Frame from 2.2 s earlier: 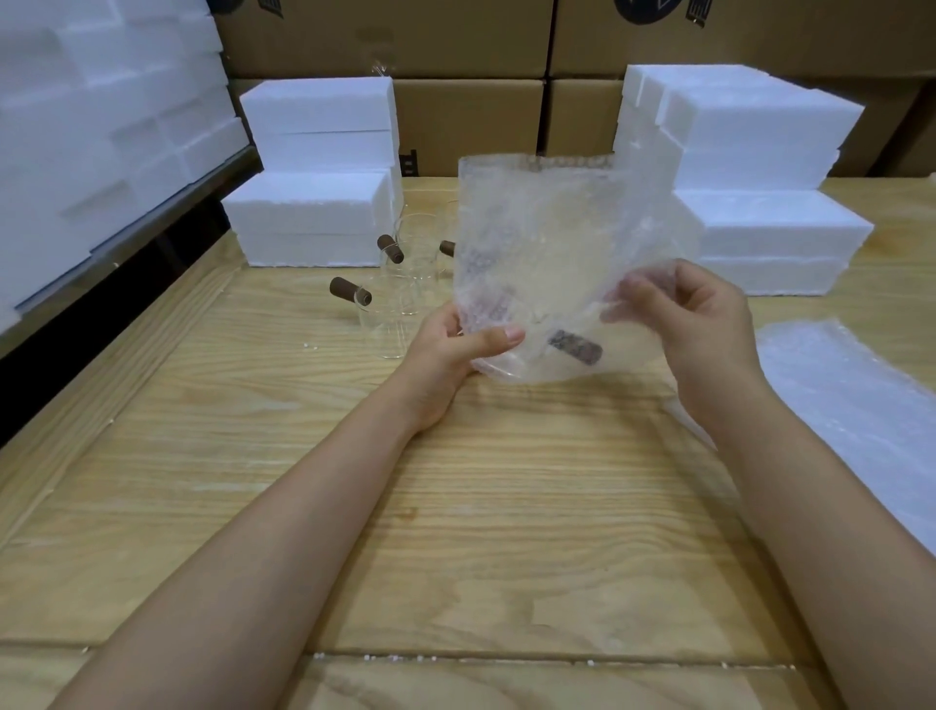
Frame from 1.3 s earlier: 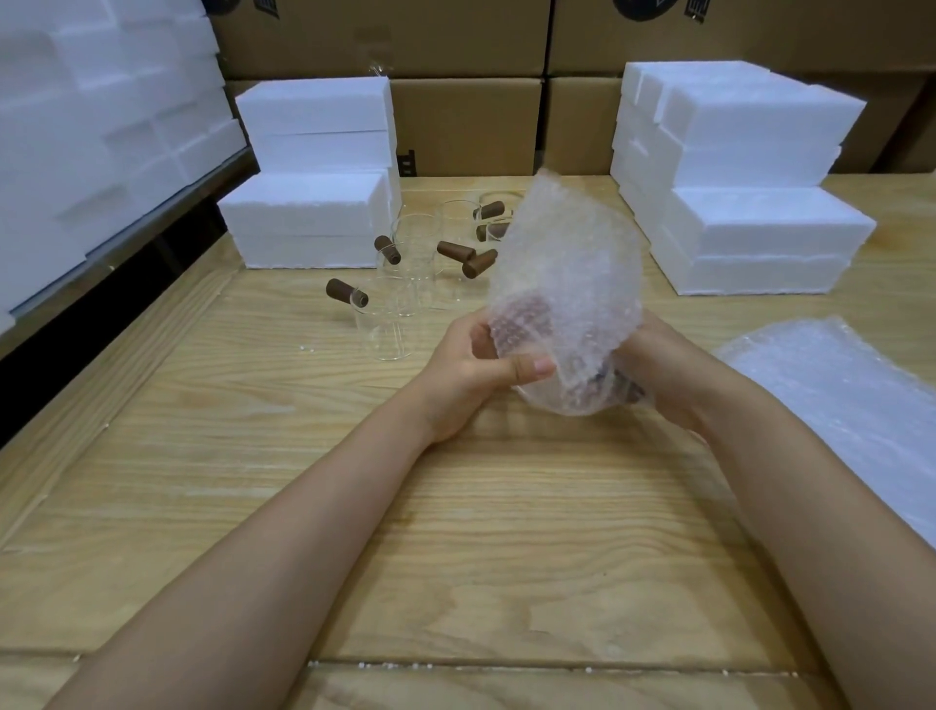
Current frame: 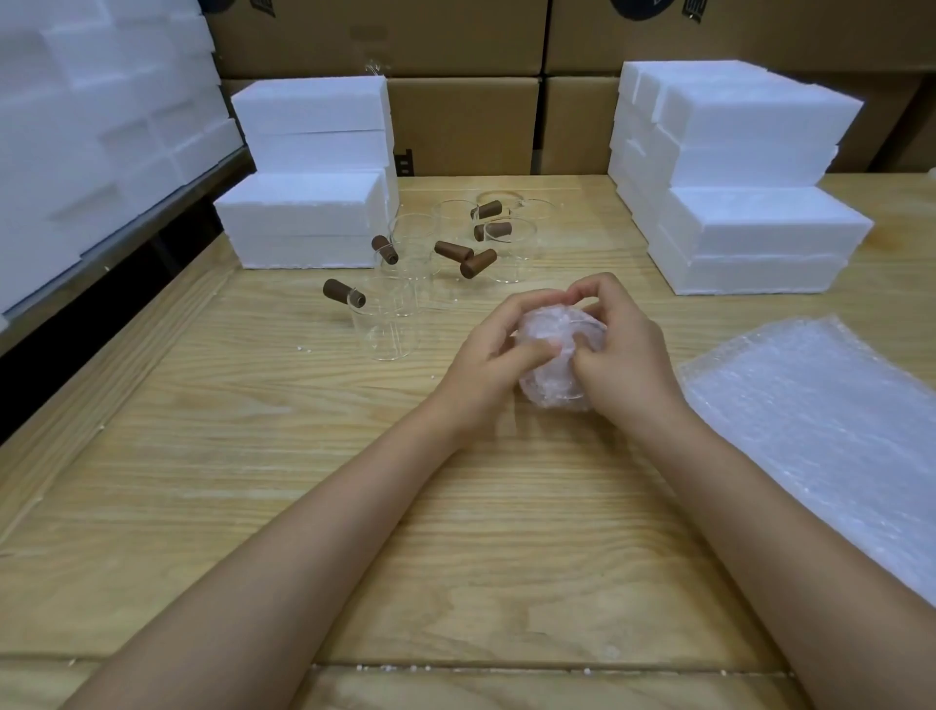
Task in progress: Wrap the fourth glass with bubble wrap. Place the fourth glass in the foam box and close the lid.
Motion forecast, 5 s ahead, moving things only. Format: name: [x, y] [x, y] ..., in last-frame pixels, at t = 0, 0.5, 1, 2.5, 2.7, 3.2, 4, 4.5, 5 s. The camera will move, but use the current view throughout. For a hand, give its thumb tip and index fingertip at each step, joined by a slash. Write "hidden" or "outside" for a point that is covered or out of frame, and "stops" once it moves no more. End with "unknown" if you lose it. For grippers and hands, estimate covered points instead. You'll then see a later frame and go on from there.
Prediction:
glass cup with wooden handle: [556, 363] [541, 359] [524, 346] [514, 321] [509, 322] [500, 320] [504, 307] stops
bubble wrap bag: [559, 351] [542, 348] [524, 334] [531, 316] [524, 320] [509, 317] [513, 301] stops
left hand: [552, 351]/[564, 303] [523, 349]/[552, 295] [496, 351]/[519, 303] [545, 327]/[506, 289] [543, 340]/[487, 296] [536, 344]/[467, 301] [664, 306]/[637, 242] [697, 243]/[658, 220] [693, 269]/[667, 238]
right hand: [575, 328]/[558, 297] [541, 359]/[527, 300] [515, 337]/[534, 276] [562, 309]/[573, 287] [564, 308]/[572, 301] [550, 322]/[558, 284] [860, 216]/[866, 198] [873, 225]/[861, 240] [881, 212]/[845, 239]

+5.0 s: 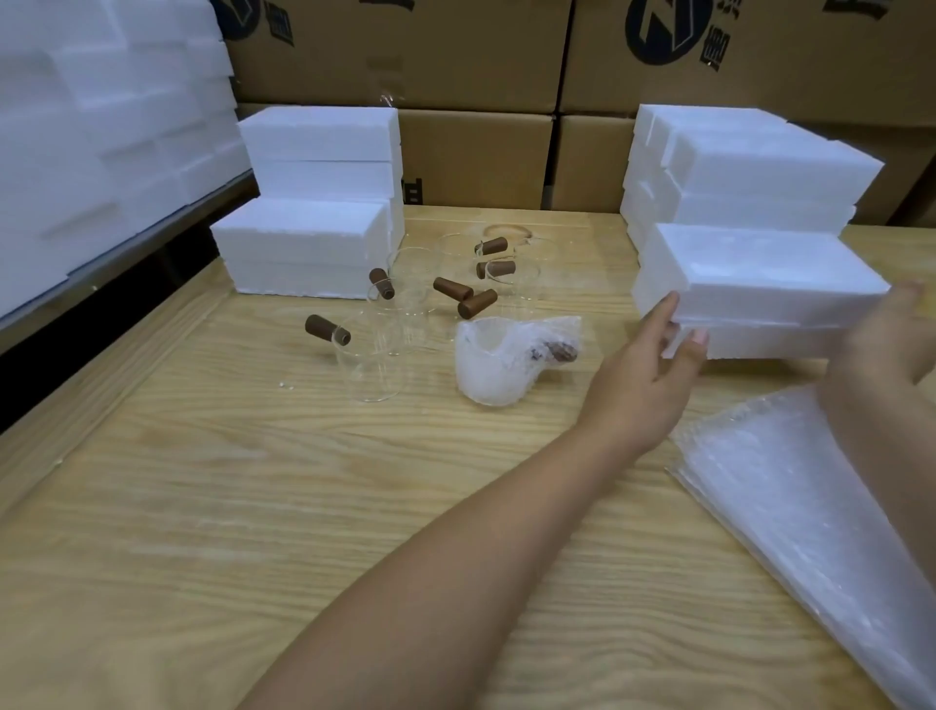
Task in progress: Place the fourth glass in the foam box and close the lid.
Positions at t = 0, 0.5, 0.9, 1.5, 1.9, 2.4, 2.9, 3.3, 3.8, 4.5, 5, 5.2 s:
glass cup with wooden handle: [496, 363] [496, 363] [496, 363] [496, 363] [496, 363] [496, 363] [496, 363] [508, 345] [490, 305] [487, 307] [484, 346] [483, 346]
bubble wrap bag: [507, 357] [507, 357] [507, 357] [507, 357] [507, 357] [507, 357] [507, 357] [517, 342] [502, 297] [497, 300] [496, 341] [497, 342]
white foam box base: [763, 275] [370, 170] [71, 342] [187, 367] [487, 430] [533, 478] [528, 484] stops
white foam box lid: [760, 338] [368, 278] [79, 442] [146, 448] stops
left hand: [702, 330]/[676, 292] [153, 174]/[227, 190] unknown
right hand: [909, 278]/[868, 301] [579, 188]/[557, 249] [259, 348]/[279, 406] [363, 329]/[343, 436] [617, 365]/[644, 379] [633, 403]/[633, 410] [547, 345]/[528, 291] [566, 322]/[566, 288] [578, 279]/[576, 299] [573, 294]/[580, 309] [582, 377]/[589, 336] [581, 394]/[590, 352]

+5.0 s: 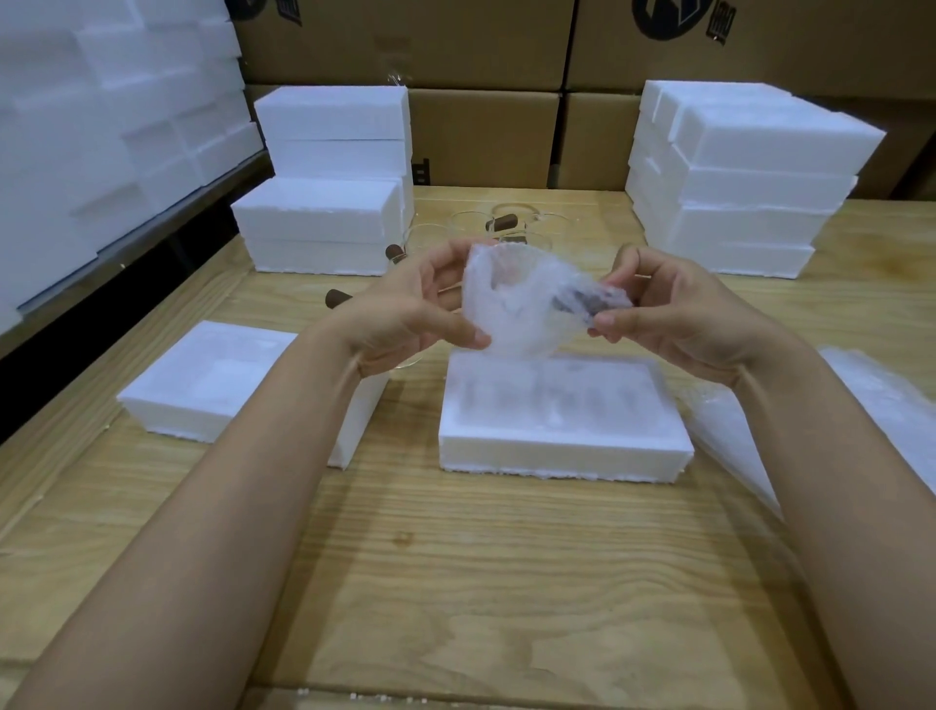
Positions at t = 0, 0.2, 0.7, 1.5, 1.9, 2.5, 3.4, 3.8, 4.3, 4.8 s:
glass cup with wooden handle: [512, 305] [510, 306] [511, 371] [508, 383] [499, 376] [499, 376] hidden hidden hidden hidden
bubble wrap bag: [524, 300] [524, 301] [526, 365] [521, 379] [511, 375] [511, 375] hidden hidden hidden hidden
white foam box lid: [222, 384] [222, 384] [222, 384] [222, 384] [222, 384] [263, 344] [575, 349] [570, 355] [563, 354] [569, 366]
left hand: [478, 351]/[508, 260] [475, 361]/[501, 268] [501, 410]/[513, 352] [476, 408]/[505, 379] [241, 254]/[249, 229] [188, 242]/[199, 263] [468, 284]/[500, 284] [459, 293]/[481, 291] [459, 303]/[478, 286] [461, 310]/[483, 293]
right hand: [603, 334]/[607, 297] [600, 352]/[609, 312] [599, 368]/[599, 339] [564, 396]/[579, 363] [511, 322]/[519, 304] [351, 326]/[316, 314] [668, 302]/[643, 313] [664, 293]/[641, 313] [653, 306]/[640, 320] [651, 315]/[634, 327]

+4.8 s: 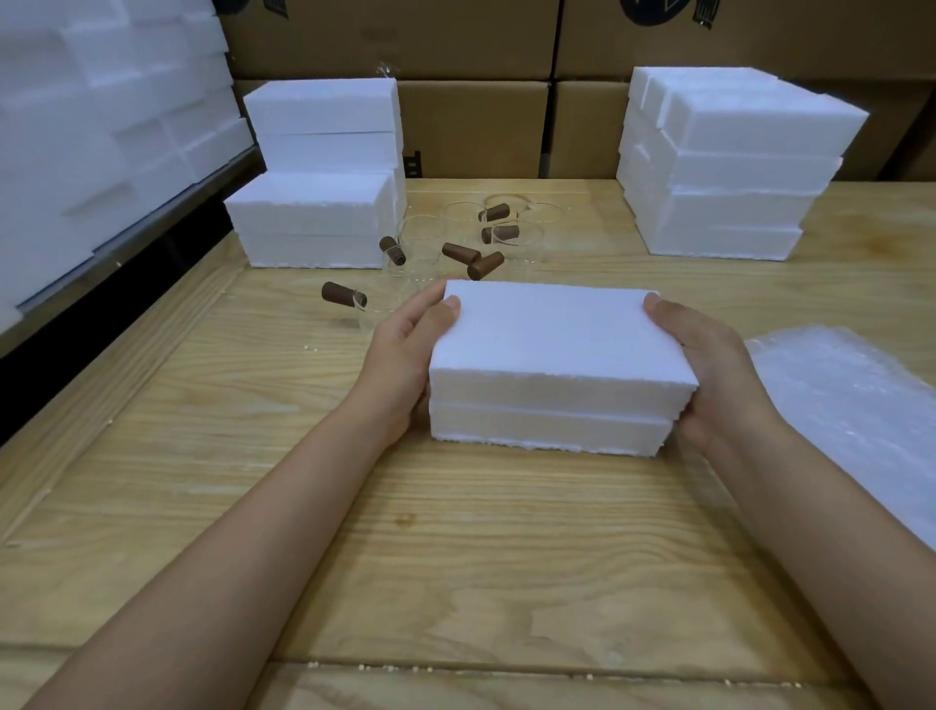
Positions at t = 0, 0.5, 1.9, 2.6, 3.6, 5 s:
white foam box base: [553, 429] [552, 433] [544, 369] [523, 336] [298, 175] [296, 172]
white foam box lid: [560, 344] [557, 346] [540, 302] [513, 231] [288, 120] [287, 120]
left hand: [456, 298]/[476, 280] [495, 401]/[486, 300] [464, 348]/[472, 275] [452, 318]/[412, 175] [258, 179]/[228, 119] [430, 315]/[334, 243]
right hand: [641, 297]/[625, 310] [644, 292]/[653, 278] [650, 381]/[628, 272] [603, 369]/[637, 210] [349, 183]/[355, 95] [550, 322]/[554, 304]

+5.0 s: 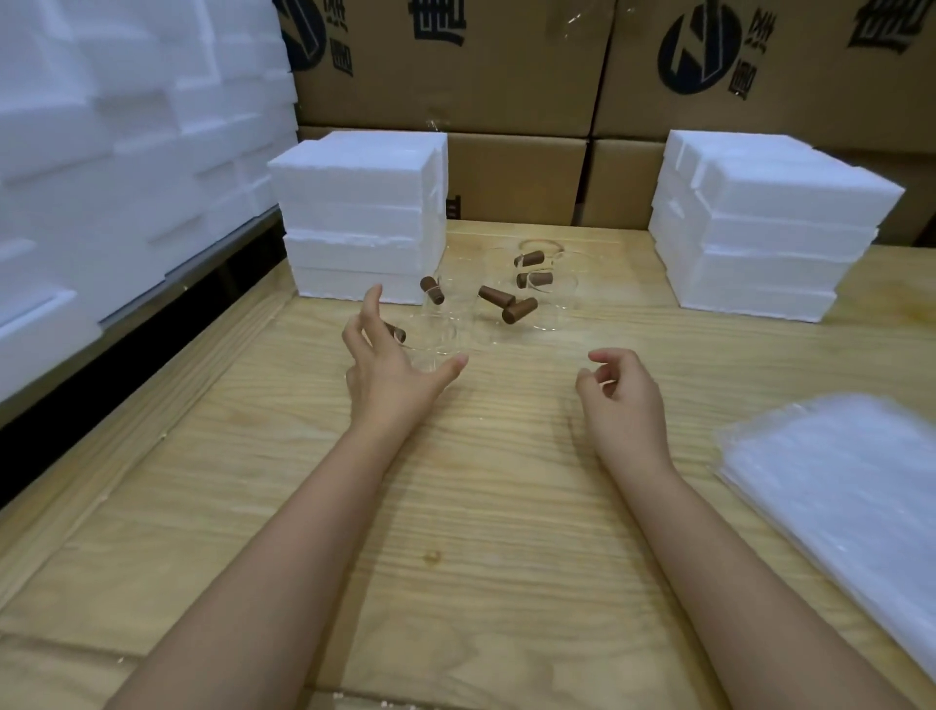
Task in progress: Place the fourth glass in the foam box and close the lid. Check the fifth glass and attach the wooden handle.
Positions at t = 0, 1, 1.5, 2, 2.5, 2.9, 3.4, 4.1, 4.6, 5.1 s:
glass cup with wooden handle: [426, 348] [556, 375] [526, 356] [538, 367] [521, 359] [506, 355] [522, 356] [530, 365] [507, 352] [505, 339]
left hand: [465, 355]/[382, 282] [557, 383]/[535, 308] [561, 394]/[522, 338] [544, 393]/[536, 323] [533, 388]/[515, 321] [540, 391]/[505, 316] [532, 385]/[520, 310] [548, 388]/[529, 315] [539, 383]/[508, 315] [541, 385]/[508, 314]
right hand: [580, 370]/[585, 353] [602, 312]/[591, 338] [582, 322]/[588, 341] [550, 319]/[567, 361] [486, 386]/[539, 339] [525, 369]/[533, 341] [496, 385]/[547, 344] [568, 323]/[566, 361] [514, 364]/[539, 339] [560, 337]/[563, 326]

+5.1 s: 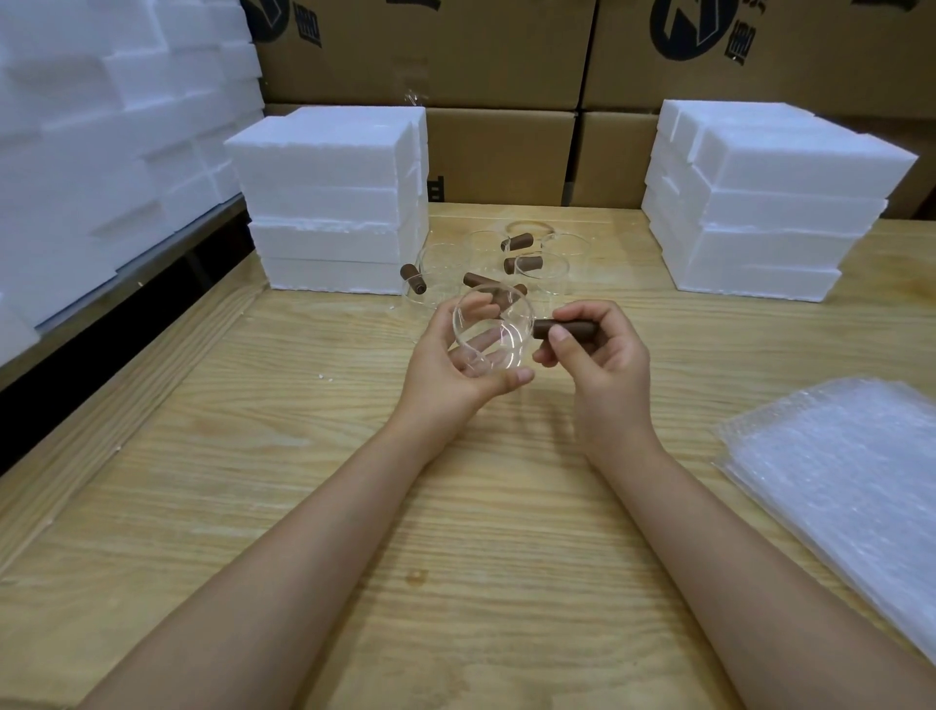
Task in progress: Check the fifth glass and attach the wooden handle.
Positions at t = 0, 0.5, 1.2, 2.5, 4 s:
glass cup with wooden handle: [491, 331] [507, 315] [510, 346] [494, 332] [508, 344]
left hand: [531, 380]/[494, 304] [549, 384]/[472, 261] [534, 369]/[514, 295] [524, 364]/[485, 303] [534, 373]/[497, 314]
right hand: [551, 328]/[553, 317] [577, 301]/[562, 316] [540, 294]/[536, 322] [497, 360]/[517, 296] [465, 364]/[525, 322]

